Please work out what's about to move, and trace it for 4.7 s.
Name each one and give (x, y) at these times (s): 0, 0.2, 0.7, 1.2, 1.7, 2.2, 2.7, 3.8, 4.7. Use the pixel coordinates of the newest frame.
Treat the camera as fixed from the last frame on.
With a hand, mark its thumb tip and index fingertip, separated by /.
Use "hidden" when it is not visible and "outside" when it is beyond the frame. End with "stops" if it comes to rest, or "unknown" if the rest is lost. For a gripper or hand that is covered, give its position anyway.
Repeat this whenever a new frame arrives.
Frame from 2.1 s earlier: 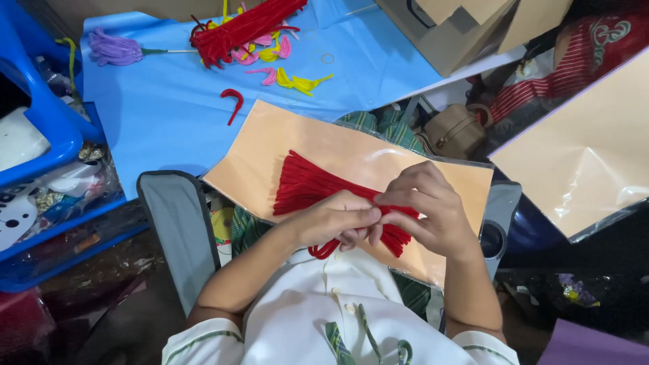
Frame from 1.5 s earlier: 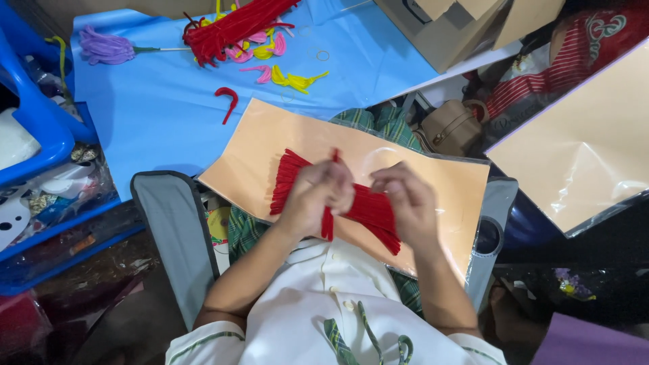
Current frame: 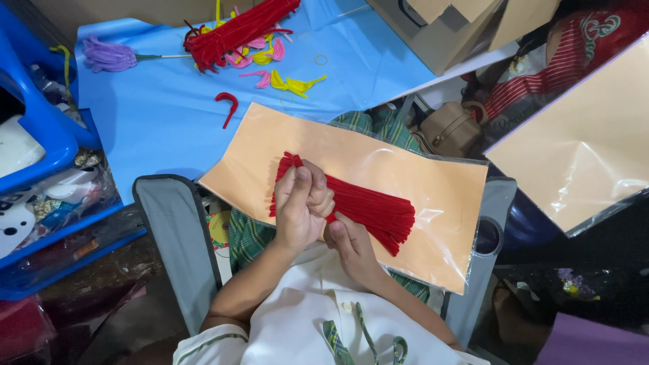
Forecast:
folded red pipe cleaner petal: (312, 193) (312, 193) (316, 195) (314, 166) (367, 195) (371, 213) (373, 241) (393, 273) (372, 196)
left hand: (301, 167)/(321, 185) (293, 164)/(314, 182) (294, 154)/(313, 173) (312, 150)/(326, 169) (362, 189)/(360, 215) (373, 210)/(361, 228) (375, 229)/(368, 254) (373, 285)/(362, 299) (356, 213)/(353, 213)
right hand: (337, 222)/(331, 242) (334, 223)/(325, 241) (338, 220)/(327, 243) (360, 210)/(355, 208) (373, 192)/(373, 193) (374, 211)/(368, 200) (390, 226)/(383, 228) (415, 257)/(408, 260) (360, 207)/(362, 203)

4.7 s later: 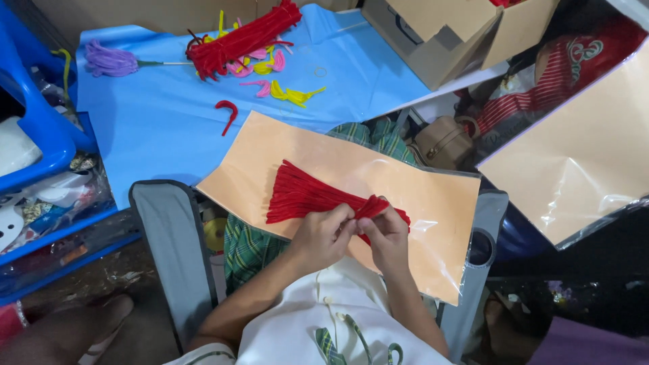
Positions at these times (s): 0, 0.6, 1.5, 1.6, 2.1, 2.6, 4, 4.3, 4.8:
folded red pipe cleaner petal: (371, 208) (376, 209) (372, 193) (365, 195) (357, 199) (355, 201) (372, 217) (361, 236) (354, 249)
single red pipe cleaner: hidden hidden hidden hidden hidden (333, 189) (386, 220) (356, 224) (351, 230)
left hand: (355, 224)/(352, 224) (356, 215)/(358, 216) (323, 188)/(323, 187) (324, 187)/(323, 189) (319, 192)/(321, 196) (327, 191)/(328, 193) (356, 224)/(355, 227) (351, 226)/(355, 236) (330, 225)/(342, 233)
right hand: (360, 218)/(361, 215) (366, 211)/(367, 211) (371, 201)/(375, 203) (364, 205)/(368, 207) (356, 210)/(361, 209) (354, 212)/(359, 210) (367, 209)/(370, 210) (358, 227)/(352, 222) (352, 233)/(347, 229)

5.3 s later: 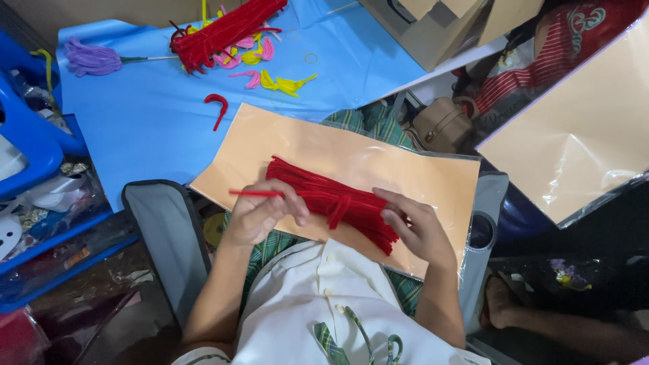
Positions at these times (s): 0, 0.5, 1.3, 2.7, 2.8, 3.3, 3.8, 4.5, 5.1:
folded red pipe cleaner petal: (339, 211) (333, 205) (353, 231) (336, 212) (334, 210) (332, 208) (323, 211) (321, 214) (319, 224)
single red pipe cleaner: (319, 199) (335, 201) (358, 213) (304, 187) (302, 185) (298, 183) (294, 188) (291, 190) (275, 193)
left hand: (281, 199)/(298, 199) (258, 171)/(268, 153) (358, 188)/(383, 180) (275, 151)/(302, 154) (273, 150)/(298, 153) (260, 152)/(284, 155) (254, 159)/(276, 165) (254, 158)/(275, 165) (221, 153)/(247, 161)
right hand: (386, 211)/(376, 190) (415, 207)/(409, 205) (367, 209)/(368, 206) (332, 223)/(322, 193) (328, 220)/(317, 199) (336, 211)/(330, 219) (327, 214)/(322, 223) (320, 212)/(320, 232) (317, 225)/(324, 247)

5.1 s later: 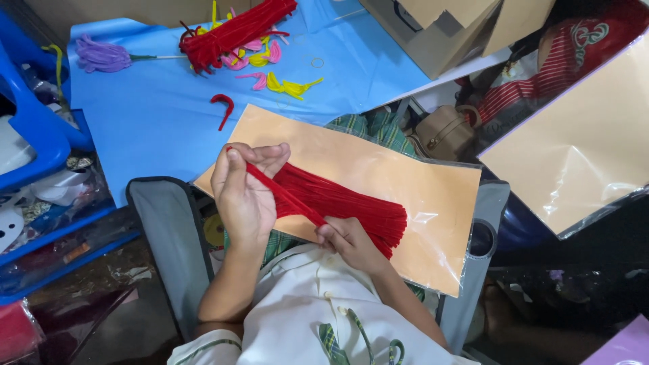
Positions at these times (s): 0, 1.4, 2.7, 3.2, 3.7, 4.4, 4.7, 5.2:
folded red pipe cleaner petal: (321, 224) (314, 240) (305, 186) (314, 195) (317, 199) (320, 216) (324, 216) (353, 214)
single red pipe cleaner: (279, 192) (267, 198) (311, 130) (337, 147) (352, 156) (394, 197) stops
left hand: (228, 150)/(253, 159) (210, 163)/(233, 142) (310, 188)/(321, 193) (314, 198)/(329, 194) (319, 197)/(328, 209) (337, 213)/(330, 227) (344, 213)/(344, 224) (350, 216)/(337, 222)
right hand: (319, 226)/(325, 248) (311, 245)/(320, 264) (417, 320)/(383, 313) unknown

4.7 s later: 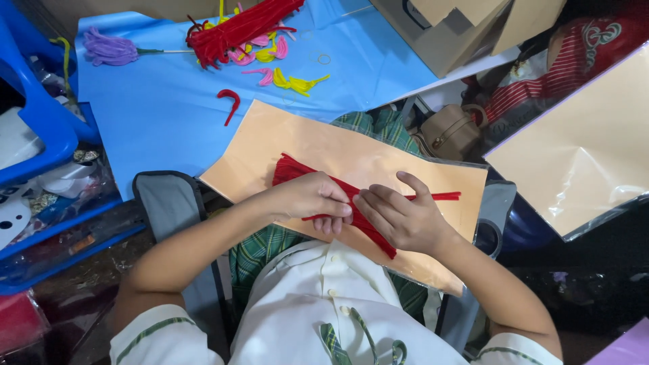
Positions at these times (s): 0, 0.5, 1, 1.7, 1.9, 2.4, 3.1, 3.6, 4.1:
folded red pipe cleaner petal: (330, 214) (359, 213) (361, 214) (363, 206) (362, 206) (359, 207) (355, 207) (353, 211) (353, 180)
single red pipe cleaner: (406, 199) (402, 198) (398, 264) (398, 212) (377, 223) (368, 232) (405, 222) (387, 176) (353, 131)
left hand: (349, 212)/(349, 222) (355, 215)/(342, 221) (356, 215)/(348, 215) (350, 206)/(354, 197) (338, 209)/(334, 205) (337, 228)/(336, 229) (350, 215)/(342, 215) (347, 214)/(340, 216) (357, 181)/(362, 185)
right hand: (364, 206)/(358, 198) (370, 211)/(371, 211) (370, 215)/(362, 217) (367, 195)/(377, 213) (369, 207)/(367, 209) (352, 227)/(358, 230) (366, 212)/(362, 200) (359, 206)/(359, 218) (375, 185)/(371, 180)

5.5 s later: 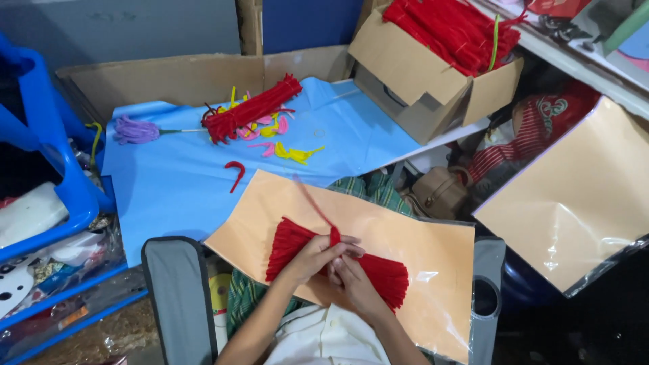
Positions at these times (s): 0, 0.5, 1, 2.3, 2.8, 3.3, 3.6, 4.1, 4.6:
folded red pipe cleaner petal: (335, 241) (330, 240) (334, 250) (359, 221) (344, 213) (329, 238) (332, 238) (313, 242) (316, 230)
single red pipe cleaner: (316, 208) (309, 202) (307, 202) hidden hidden hidden hidden (351, 242) hidden
left hand: (345, 242)/(361, 245) (335, 215)/(355, 221) (336, 218)/(357, 227) (355, 226)/(344, 247) (353, 219)/(358, 227) (356, 241)/(390, 224) (358, 241)/(386, 217) (330, 235)/(358, 205) (332, 227)/(355, 195)
right hand: (334, 256)/(331, 274) (332, 249)/(335, 272) (336, 258)/(341, 280) (356, 240)/(353, 262) (354, 234)/(345, 253) (362, 251)/(370, 273) (360, 247)/(351, 268) (380, 258)/(373, 231) (341, 239)/(350, 227)

